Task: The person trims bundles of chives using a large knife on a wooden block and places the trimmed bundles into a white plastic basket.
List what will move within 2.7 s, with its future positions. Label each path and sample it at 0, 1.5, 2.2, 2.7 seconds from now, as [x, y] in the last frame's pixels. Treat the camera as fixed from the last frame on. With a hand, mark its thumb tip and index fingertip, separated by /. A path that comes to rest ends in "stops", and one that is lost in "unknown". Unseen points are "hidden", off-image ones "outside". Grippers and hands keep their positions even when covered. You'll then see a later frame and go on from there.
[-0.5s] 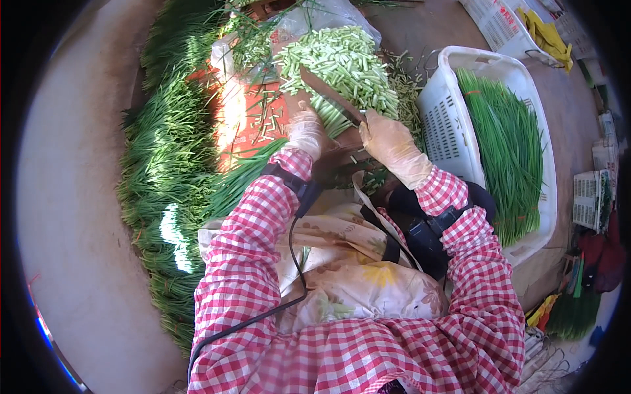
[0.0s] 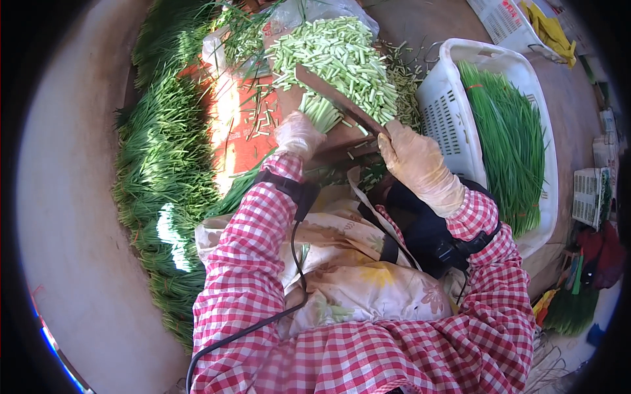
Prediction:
large knife: [341, 100] [345, 123] [337, 119] [311, 102]
left hand: [321, 138]/[299, 126] [321, 139]/[301, 124] [318, 139]/[307, 130] [334, 142]/[307, 126]
right hand: [385, 137]/[393, 137] [387, 154]/[395, 154] [373, 148]/[385, 144] [341, 129]/[351, 126]

